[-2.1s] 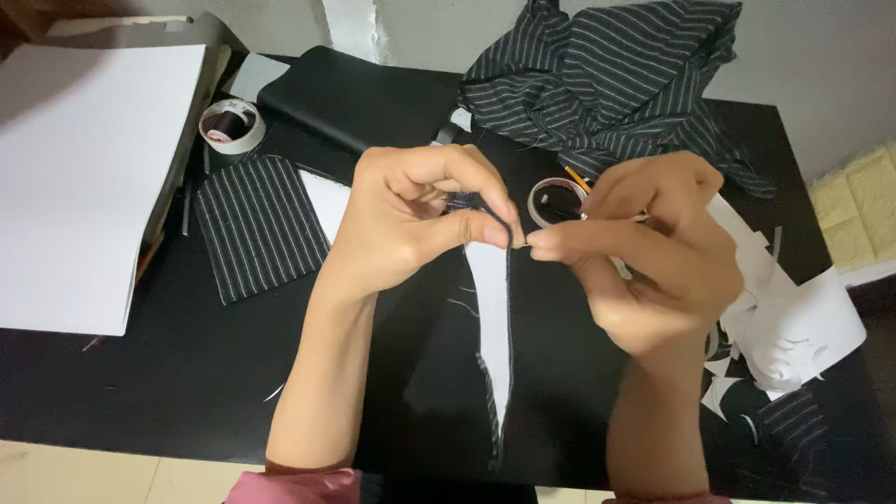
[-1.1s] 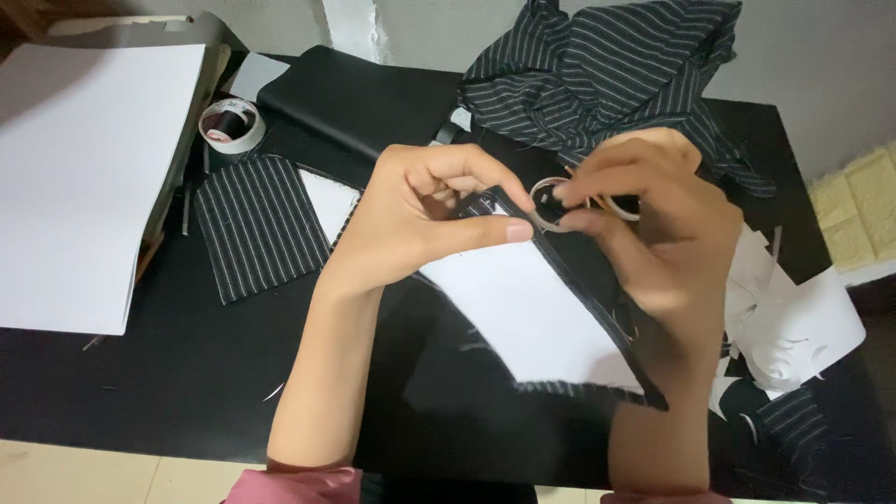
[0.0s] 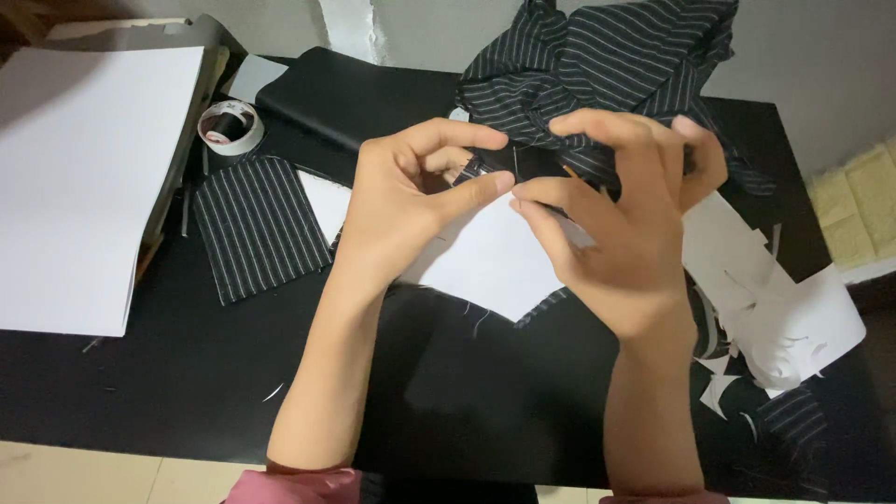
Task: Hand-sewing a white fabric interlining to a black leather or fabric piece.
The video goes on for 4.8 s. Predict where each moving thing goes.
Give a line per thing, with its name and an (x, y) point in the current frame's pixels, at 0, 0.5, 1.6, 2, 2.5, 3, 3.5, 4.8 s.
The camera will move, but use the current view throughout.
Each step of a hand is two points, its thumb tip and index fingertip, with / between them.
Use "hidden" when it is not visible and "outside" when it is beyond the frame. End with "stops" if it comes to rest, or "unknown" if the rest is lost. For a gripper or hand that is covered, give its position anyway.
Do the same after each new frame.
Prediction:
striped fabric piece with white interlining: (490, 252) (433, 165) (514, 230) (518, 230) (533, 230) (513, 194) (508, 190) (492, 265)
sewing needle with black thread: (512, 199) (496, 268) (538, 169) (542, 169) (548, 167) (528, 152) (523, 155) hidden
left hand: (512, 177)/(505, 144) (406, 95)/(390, 80) (520, 165)/(508, 144) (524, 166)/(515, 150) (513, 174)/(530, 169) (507, 157)/(513, 159) (492, 158)/(506, 160) (489, 191)/(488, 178)
right hand: (525, 173)/(527, 209) (534, 256)/(538, 249) (557, 176)/(555, 174) (556, 177)/(558, 174) (566, 171)/(557, 175) (541, 172)/(537, 178) (535, 177)/(539, 219) (735, 126)/(717, 124)

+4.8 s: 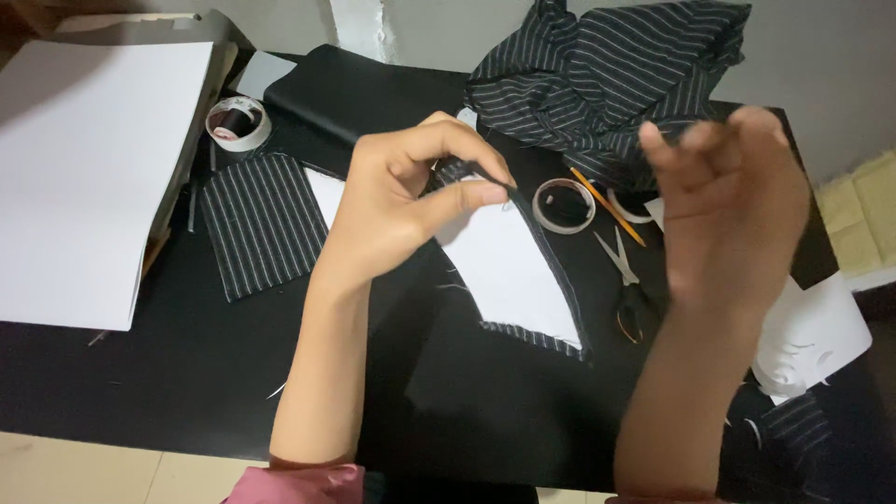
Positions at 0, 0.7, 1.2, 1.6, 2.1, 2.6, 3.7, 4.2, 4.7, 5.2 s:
striped fabric piece with white interlining: (507, 266) (500, 279) (503, 296) (498, 296) (490, 318) (510, 304) (512, 243) (484, 182) (530, 232) (528, 226)
sewing needle with black thread: hidden hidden (513, 231) (518, 235) (518, 255) (528, 229) (529, 190) (508, 276) (597, 174) (551, 168)
left hand: (505, 191)/(505, 179) (499, 203)/(496, 185) (504, 222)/(499, 203) (512, 229)/(509, 206) (520, 253)/(524, 226) (516, 239)/(530, 200) (525, 175)/(529, 136) (436, 103)/(424, 85) (532, 162)/(527, 151) (530, 163)/(525, 144)
right hand: (754, 131)/(735, 129) (595, 178)/(594, 183) (549, 203)/(528, 227) (559, 196)/(532, 226) (557, 207)/(526, 244) (535, 213)/(537, 225) (560, 155)/(530, 188) (520, 268)/(513, 273) (622, 175)/(600, 179) (562, 176)/(563, 175)

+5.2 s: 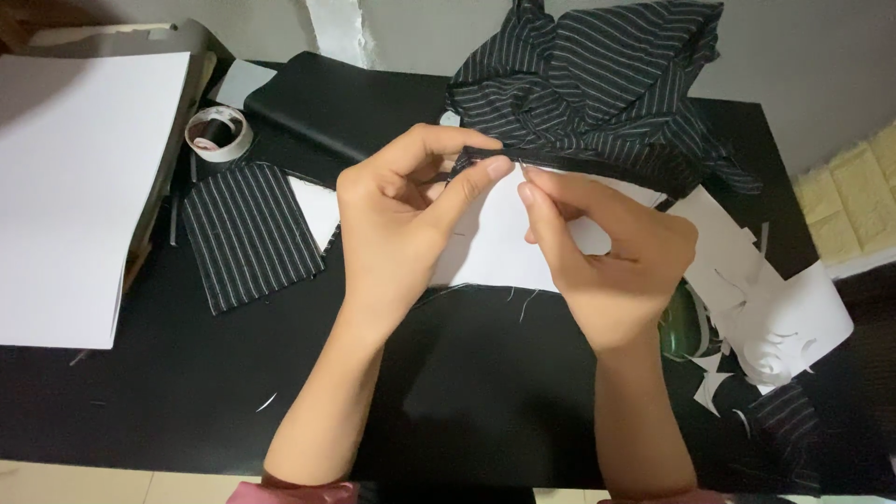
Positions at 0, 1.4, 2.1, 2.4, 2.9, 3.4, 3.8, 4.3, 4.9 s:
striped fabric piece with white interlining: (501, 231) (515, 219) (512, 219) (517, 227) (486, 237) (478, 275) (496, 296) (489, 307) (490, 308)
sewing needle with black thread: (522, 172) (527, 165) (527, 162) (538, 189) (726, 101) (619, 163) (535, 211) (509, 232) (512, 231)
left hand: (500, 168)/(494, 149) (513, 172)/(506, 152) (489, 174)/(514, 189) (487, 192)/(518, 205) (469, 175)/(456, 161) (469, 183)/(462, 172) (488, 210)/(485, 198) (489, 224)/(488, 209) (492, 224)/(491, 209)
right hand: (534, 180)/(534, 179) (552, 175)/(584, 152) (548, 164)/(530, 184) (554, 168)/(554, 164) (727, 122)/(702, 125) (741, 130)/(737, 132) (560, 190)/(553, 199) (532, 203)/(532, 219) (534, 207)/(533, 222)

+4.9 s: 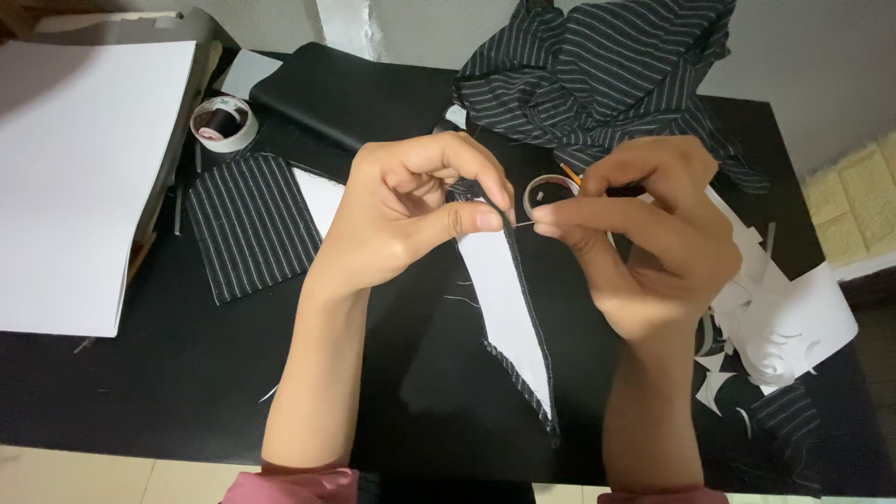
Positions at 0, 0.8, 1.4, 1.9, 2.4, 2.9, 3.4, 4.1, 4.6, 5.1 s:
striped fabric piece with white interlining: (501, 301) (478, 316) (496, 321) (506, 268) (502, 253) (465, 184) (502, 206) (509, 217) (509, 227) (530, 231)
sewing needle with black thread: (524, 224) (513, 236) (539, 228) (504, 199) (522, 184) (631, 207) (587, 190) (533, 170) (535, 170) (550, 157)
left hand: (505, 216)/(504, 202) (511, 221)/(510, 210) (523, 237)/(523, 209) (502, 184)/(496, 164) (502, 154)/(498, 148) (408, 97)/(399, 90) (475, 127)/(466, 110) (514, 158)/(505, 142) (514, 160)/(507, 144) (527, 166)/(541, 166)
right hand: (547, 201)/(545, 215) (552, 196)/(527, 236) (558, 192)/(552, 223) (597, 153)/(580, 144) (541, 158)/(539, 210) (654, 203)/(623, 186) (632, 150)/(630, 160) (549, 173)/(545, 174) (552, 176)/(549, 171) (570, 162)/(559, 167)

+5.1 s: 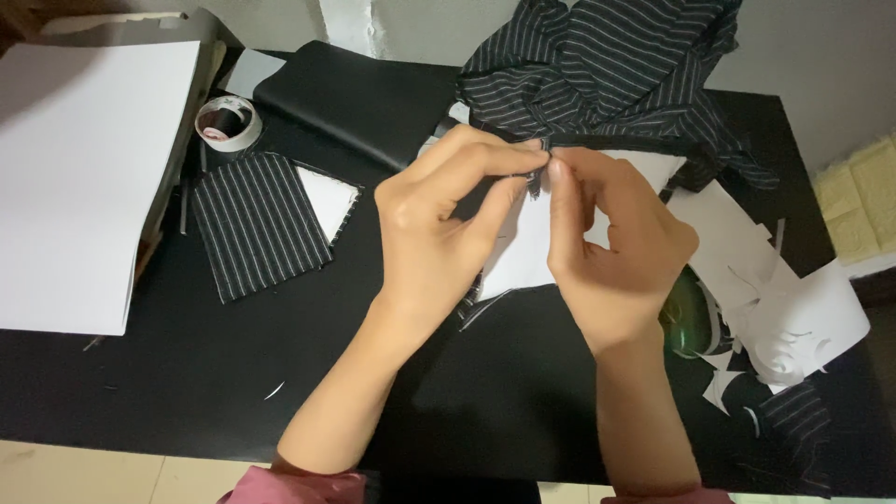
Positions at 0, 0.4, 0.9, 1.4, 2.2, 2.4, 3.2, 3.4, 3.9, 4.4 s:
striped fabric piece with white interlining: (529, 231) (538, 211) (530, 195) (528, 241) (493, 239) (491, 247) (488, 294) stops
sewing needle with black thread: (550, 155) (554, 156) (554, 161) (547, 158) hidden hidden (517, 205) stops
left hand: (526, 165)/(540, 165) (522, 165)/(540, 152) (528, 156)/(534, 142) (522, 184)/(540, 149) (477, 158)/(475, 107) (479, 164)/(471, 117) (495, 202)/(513, 159) (499, 201)/(515, 164) (501, 205)/(519, 162) (503, 207)/(522, 166)
right hand: (571, 160)/(559, 165) (580, 159)/(608, 123) (584, 151)/(605, 95) (551, 173)/(549, 181) (736, 109)/(726, 124) (746, 102)/(747, 143) (537, 192)/(544, 196) (536, 188)/(541, 201) (539, 186)/(536, 202) (545, 182)/(539, 202)

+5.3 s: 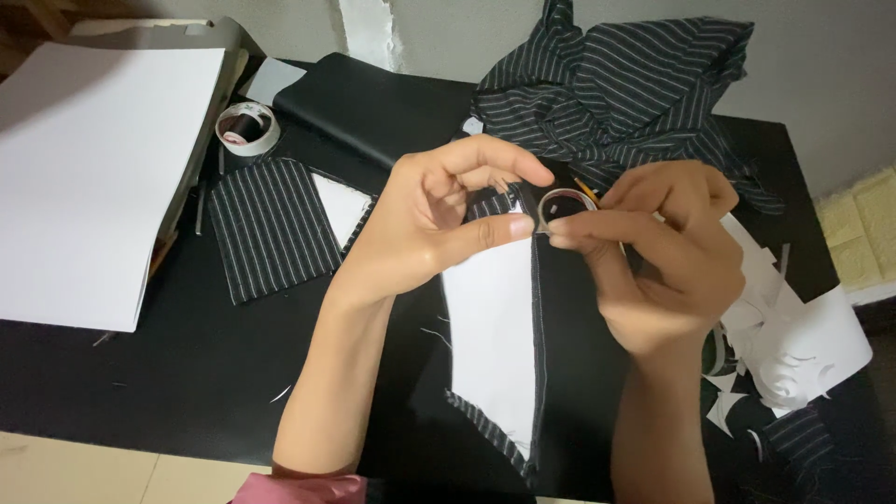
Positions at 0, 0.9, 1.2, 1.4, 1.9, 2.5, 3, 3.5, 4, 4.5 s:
striped fabric piece with white interlining: (493, 325) (515, 337) (515, 340) (515, 320) (506, 263) (492, 229) (468, 194) (500, 236) (513, 243) (523, 239)
sewing needle with black thread: (543, 232) (556, 250) (542, 268) (544, 243) (533, 215) (526, 250) (469, 309) (537, 188) (546, 185) (551, 187)
left hand: (534, 223)/(544, 175) (538, 261)/(556, 194) (540, 265)/(555, 189) (534, 242)/(542, 174) (524, 195)/(520, 149) (469, 146)/(467, 113) (437, 117)/(429, 100) (507, 159)/(502, 146) (526, 171)/(521, 157) (523, 179)/(534, 166)
right hand: (562, 205)/(563, 230) (571, 217)/(572, 235) (561, 224)/(568, 253) (576, 223)/(557, 237) (545, 202)/(544, 203) (531, 225)/(549, 262) (480, 306)/(481, 309) (544, 205)/(544, 180) (562, 196)/(561, 190) (567, 195)/(567, 190)

